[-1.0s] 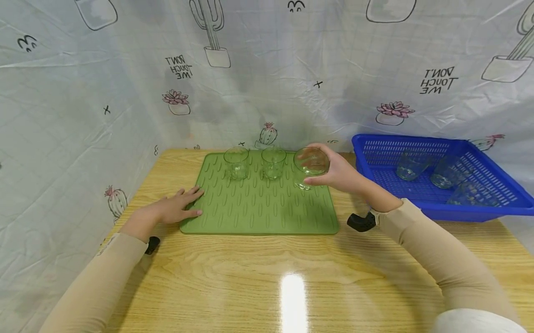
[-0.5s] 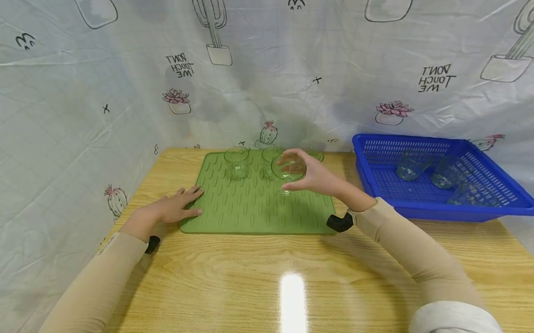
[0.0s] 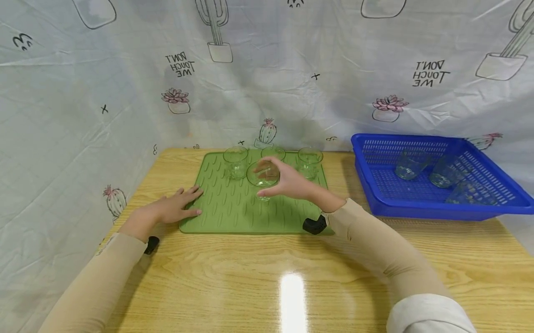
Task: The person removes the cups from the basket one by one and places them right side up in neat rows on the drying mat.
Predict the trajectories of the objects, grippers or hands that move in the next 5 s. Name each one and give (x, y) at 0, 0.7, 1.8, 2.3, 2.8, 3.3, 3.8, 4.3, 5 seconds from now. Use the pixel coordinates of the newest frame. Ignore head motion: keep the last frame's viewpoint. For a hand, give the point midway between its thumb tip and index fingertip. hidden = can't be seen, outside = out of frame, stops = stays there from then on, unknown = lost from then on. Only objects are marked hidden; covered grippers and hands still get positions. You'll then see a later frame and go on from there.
clear glass cup: (263, 179) (236, 187) (227, 191) stops
right hand: (254, 179) (226, 185) (220, 185) (221, 185) (222, 184) (234, 180) (252, 179) (284, 185) (346, 173)

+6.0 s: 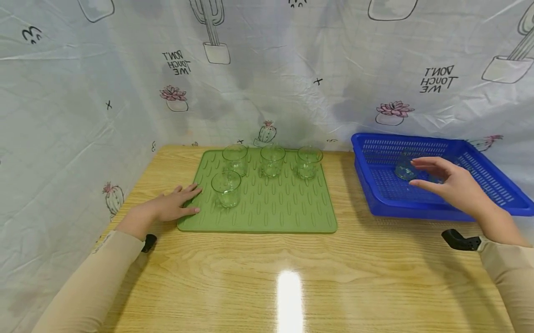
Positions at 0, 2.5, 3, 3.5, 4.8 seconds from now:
clear glass cup: hidden hidden hidden (454, 189) (454, 176)

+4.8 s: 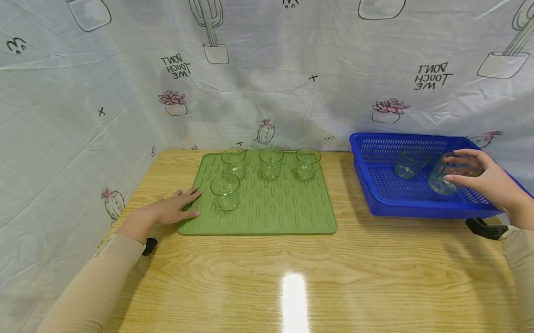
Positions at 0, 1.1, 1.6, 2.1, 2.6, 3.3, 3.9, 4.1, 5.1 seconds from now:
clear glass cup: (452, 174) (426, 163) (401, 162) (371, 162) (343, 168) (312, 174) (285, 183) (282, 185) (270, 192)
right hand: (447, 163) (419, 155) (393, 156) (363, 158) (335, 165) (303, 170) (276, 181) (272, 183) (261, 189)

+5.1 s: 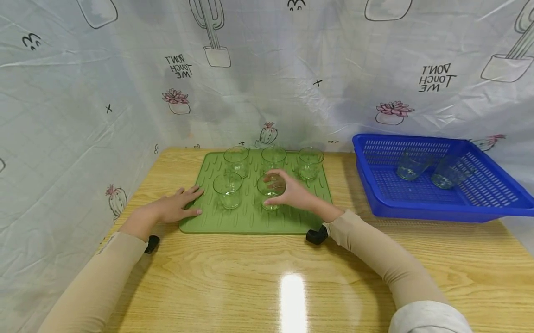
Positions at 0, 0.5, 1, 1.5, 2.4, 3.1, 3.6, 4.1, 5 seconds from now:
right hand: (263, 189) (264, 189) (264, 188) (266, 187) (285, 181) (314, 161) (347, 132) (378, 115) (405, 117)

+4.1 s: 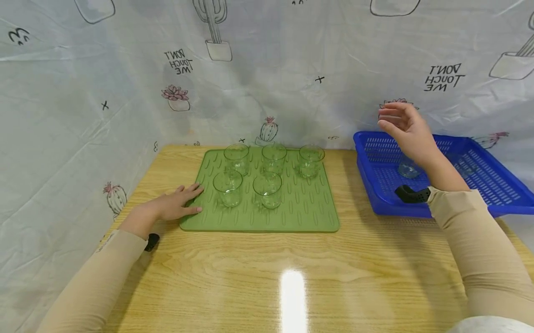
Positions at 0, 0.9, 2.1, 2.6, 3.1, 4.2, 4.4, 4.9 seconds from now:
clear glass cup: (411, 166) (411, 166) (411, 166) (412, 164) (413, 160) (413, 150) (412, 147) (416, 144)
right hand: (380, 113) (407, 114) (417, 147) (420, 155) (414, 157) (410, 147) (409, 143) (411, 138)

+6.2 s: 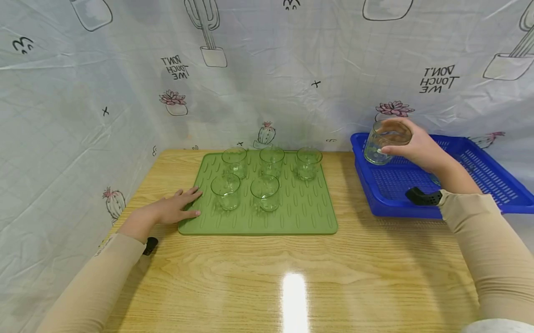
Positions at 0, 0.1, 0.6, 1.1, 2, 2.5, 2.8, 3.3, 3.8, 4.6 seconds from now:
clear glass cup: (386, 142) (382, 142) (362, 149) (341, 156) (319, 180) (317, 189) (316, 192) (317, 189) stops
right hand: (380, 135) (376, 135) (355, 142) (333, 152) (312, 177) (309, 187) (309, 189) (310, 186) stops

